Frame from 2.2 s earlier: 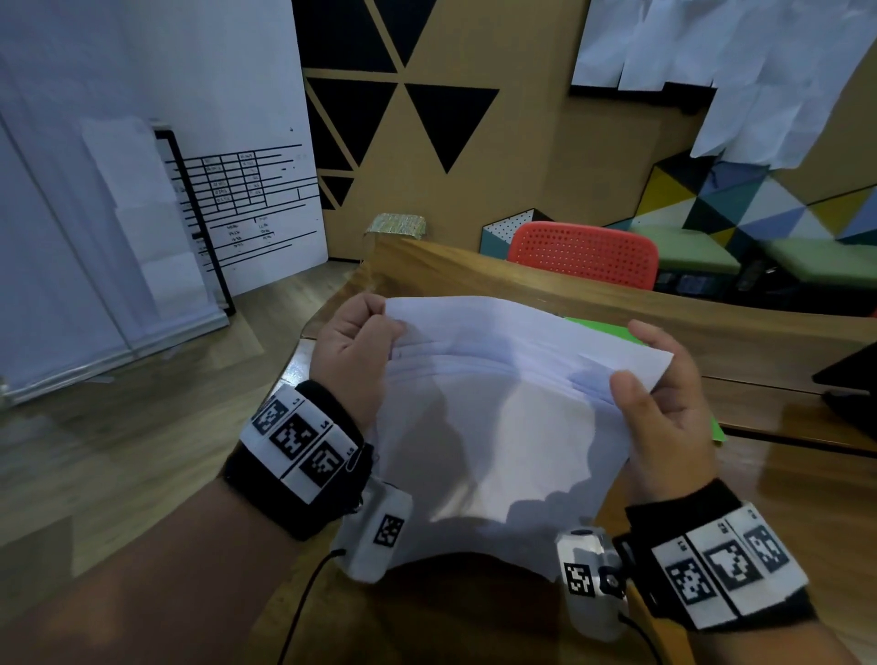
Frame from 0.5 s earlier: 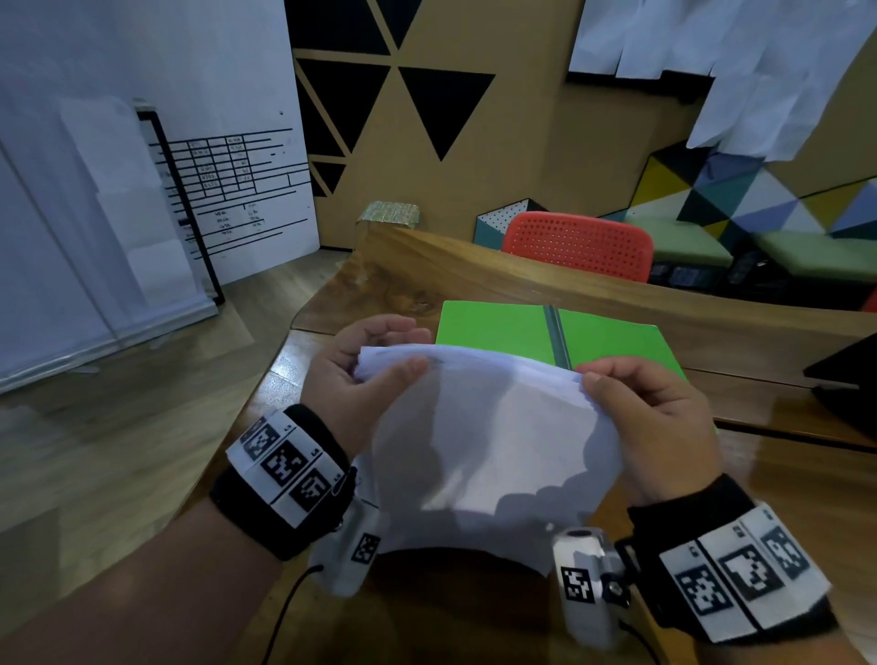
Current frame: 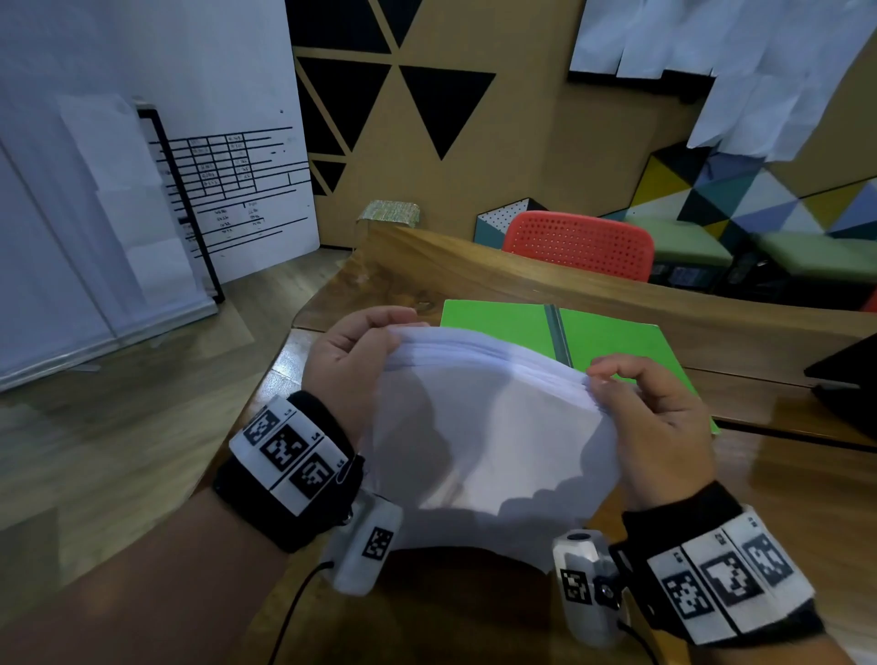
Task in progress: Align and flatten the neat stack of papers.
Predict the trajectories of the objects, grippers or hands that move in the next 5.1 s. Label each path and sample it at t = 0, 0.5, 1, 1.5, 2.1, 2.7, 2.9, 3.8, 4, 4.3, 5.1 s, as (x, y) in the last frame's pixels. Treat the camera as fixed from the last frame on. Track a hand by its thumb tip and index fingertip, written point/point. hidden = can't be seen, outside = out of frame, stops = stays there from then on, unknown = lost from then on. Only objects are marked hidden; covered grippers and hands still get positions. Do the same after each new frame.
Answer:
stack of white papers: (486, 446) (493, 451) (487, 450) (490, 443) (482, 439) (487, 438) (487, 438) (489, 440) (483, 446) (489, 443) (517, 459)
left hand: (400, 333)/(420, 324) (454, 396)/(435, 380) (414, 337)/(432, 343) (439, 382)/(392, 322) (426, 370)/(417, 327) (433, 384)/(425, 376) (425, 365)/(428, 339) (436, 399)/(423, 386) (443, 394)/(419, 366) (445, 402)/(430, 384) (405, 461)/(384, 446)
right hand: (580, 379)/(590, 384) (550, 441)/(556, 395) (595, 384)/(586, 382) (593, 418)/(583, 386) (569, 385)/(608, 358) (587, 407)/(585, 383) (567, 413)/(588, 380) (564, 408)/(572, 389) (559, 439)/(569, 388) (541, 417)/(543, 387) (592, 389)/(593, 369)

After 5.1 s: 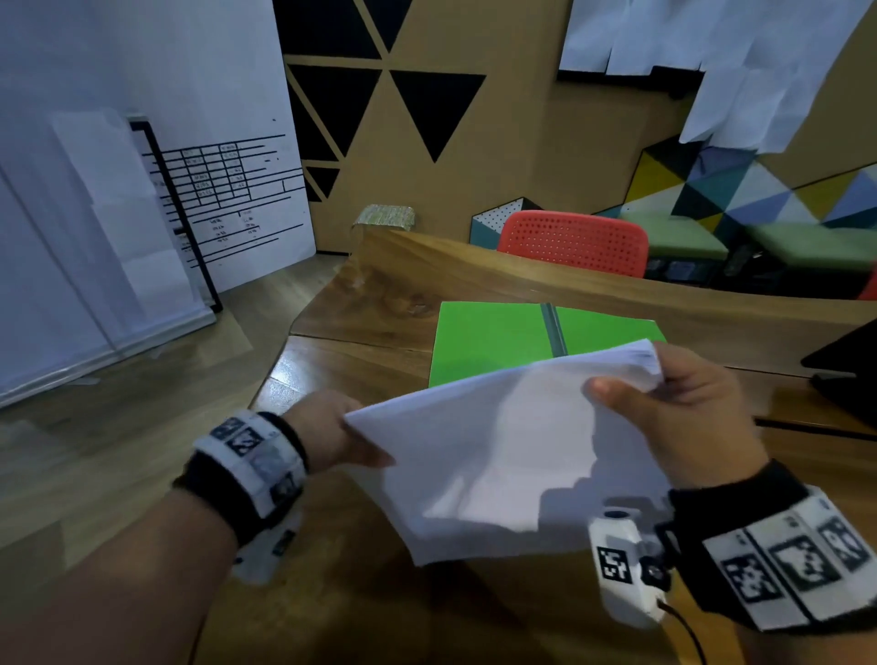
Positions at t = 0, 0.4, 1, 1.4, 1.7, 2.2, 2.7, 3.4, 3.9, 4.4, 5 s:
stack of white papers: (514, 459) (504, 392) (479, 448) (478, 448) (478, 445) (485, 425) (482, 437) (488, 421) (489, 447) (497, 440) (487, 441)
left hand: (403, 465)/(382, 450) (408, 393)/(388, 381) (389, 386)/(392, 379) (387, 387)/(382, 367) (380, 378)/(379, 367) (404, 401)/(389, 399) (379, 372)/(388, 365) (407, 398)/(393, 390) (390, 379)/(390, 374) (431, 410)/(416, 397) (431, 389)/(369, 314)
right hand: (585, 387)/(586, 367) (604, 390)/(620, 390) (595, 409)/(595, 417) (593, 409)/(603, 409) (599, 399)/(604, 406) (559, 419)/(577, 408) (591, 392)/(585, 396) (577, 408)/(583, 401) (613, 398)/(602, 404) (563, 411)/(581, 413) (547, 424)/(566, 411)

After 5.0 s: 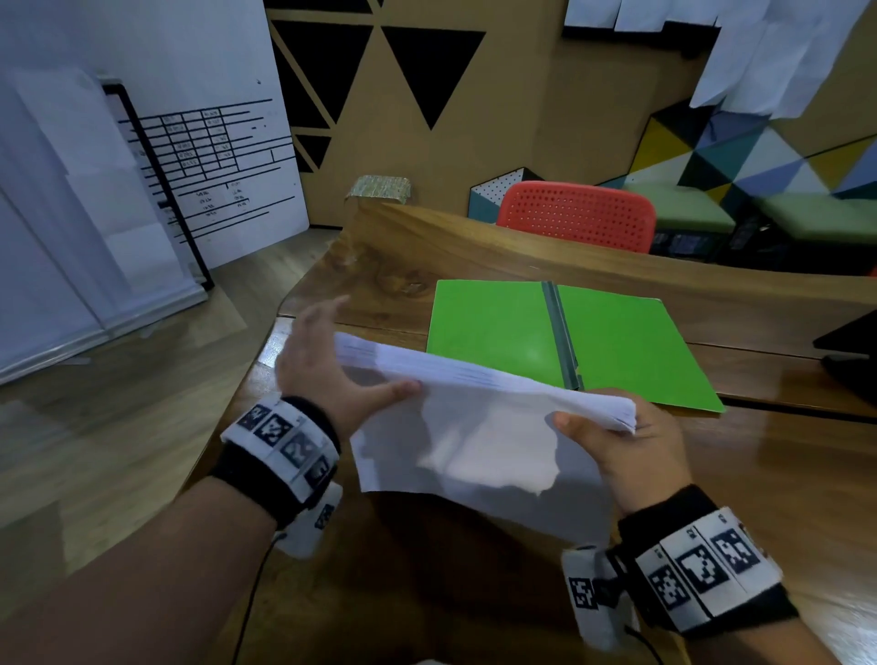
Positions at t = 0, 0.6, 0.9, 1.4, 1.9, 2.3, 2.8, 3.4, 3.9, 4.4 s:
stack of white papers: (484, 439) (484, 408) (500, 381) (501, 420) (489, 413) (484, 423) (490, 427) (497, 442) (482, 414) (476, 423)
left hand: (423, 383)/(354, 299) (444, 352)/(415, 370) (434, 366)/(425, 382) (411, 332)/(428, 304) (436, 349)/(431, 360) (436, 366)/(427, 375) (436, 380)/(425, 393) (482, 417)/(460, 415) (378, 364)/(370, 367) (400, 388)/(375, 379)
right hand: (548, 419)/(571, 407) (573, 401)/(591, 382) (556, 363)/(571, 341) (608, 350)/(601, 362) (537, 377)/(562, 370) (529, 394)/(546, 380) (547, 395)/(550, 357) (511, 346)/(519, 363) (604, 361)/(592, 366) (580, 389)/(578, 402)

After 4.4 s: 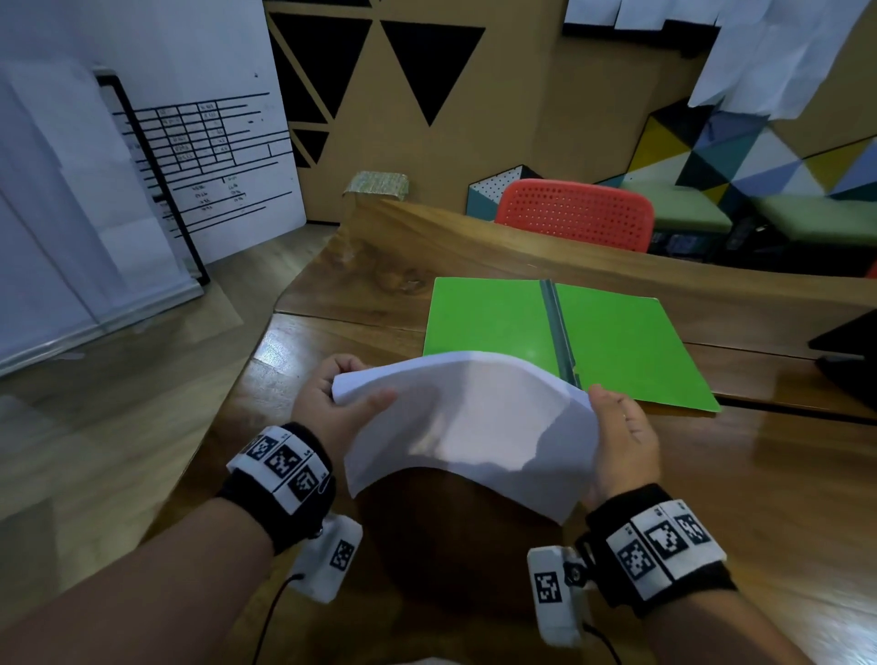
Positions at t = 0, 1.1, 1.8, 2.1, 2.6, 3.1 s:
stack of white papers: (474, 422) (466, 449) (485, 413) (504, 373) (489, 424) (495, 437)
left hand: (398, 386)/(372, 377) (389, 391)/(338, 341) (443, 350)/(416, 369) (421, 353)/(416, 369) (427, 399)/(423, 411) (414, 350)/(409, 308)
right hand: (579, 388)/(576, 401) (544, 422)/(553, 409) (589, 399)/(603, 390) (561, 366)/(577, 346) (546, 406)/(557, 384) (618, 375)/(591, 379)

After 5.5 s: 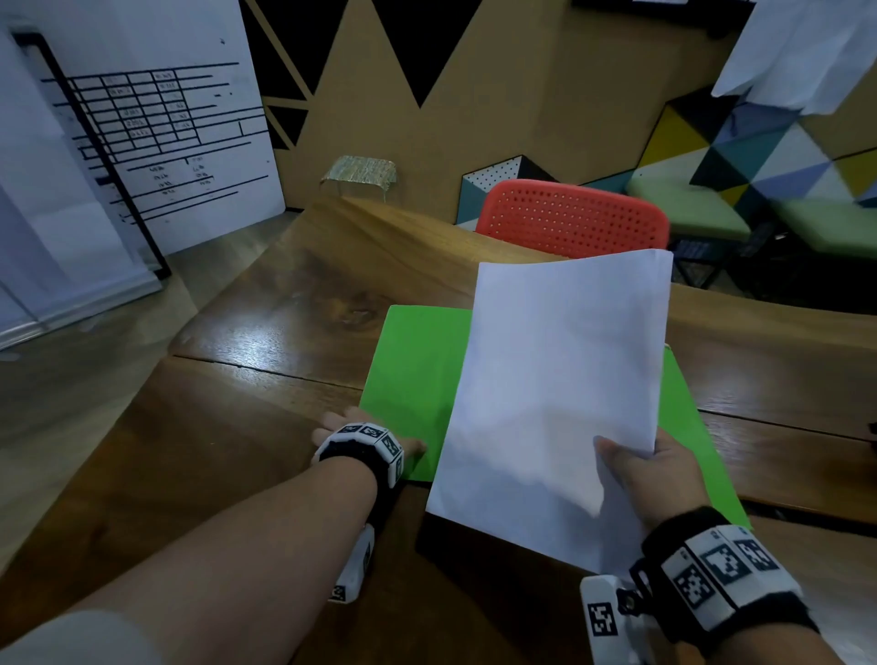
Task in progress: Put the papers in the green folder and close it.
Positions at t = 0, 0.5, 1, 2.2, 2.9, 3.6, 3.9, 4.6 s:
stack of white papers: (559, 404) (569, 408) (572, 421) (529, 519) outside outside outside hidden
green folder: (432, 384) (436, 389) (420, 417) (339, 600) outside outside outside outside
left hand: (420, 437)/(380, 440) (429, 466)/(359, 416) (415, 464)/(314, 443) (254, 469)/(277, 432) outside/(227, 650) outside outside outside
right hand: (597, 440)/(602, 423) (607, 449)/(612, 432) (611, 457)/(616, 440) (579, 565)/(593, 550) outside outside outside outside

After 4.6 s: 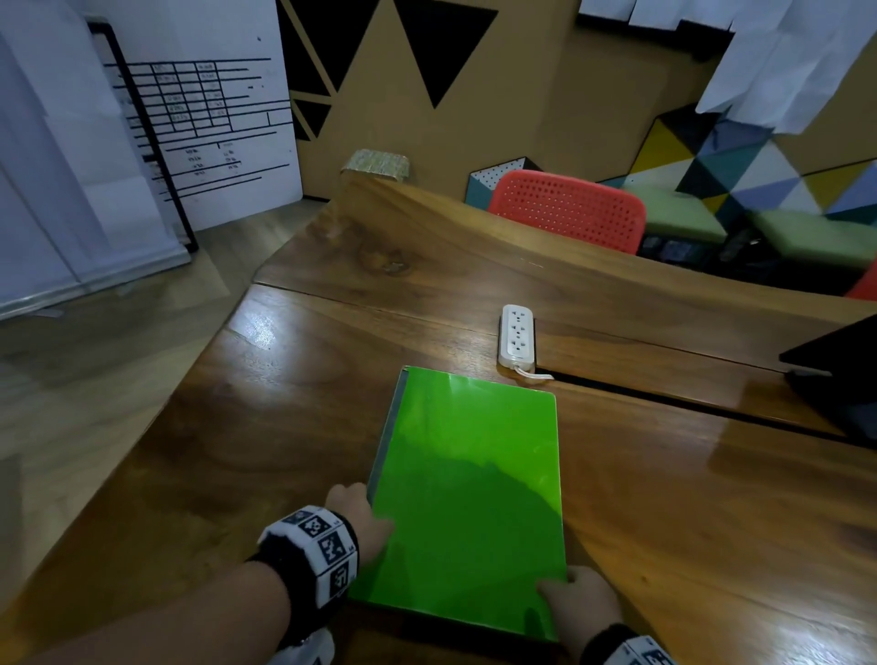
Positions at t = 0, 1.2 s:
green folder: (469, 496) (421, 340)
left hand: (389, 516)/(361, 494) (357, 344)/(346, 343)
right hand: (534, 583)/(533, 592) (479, 393)/(483, 388)

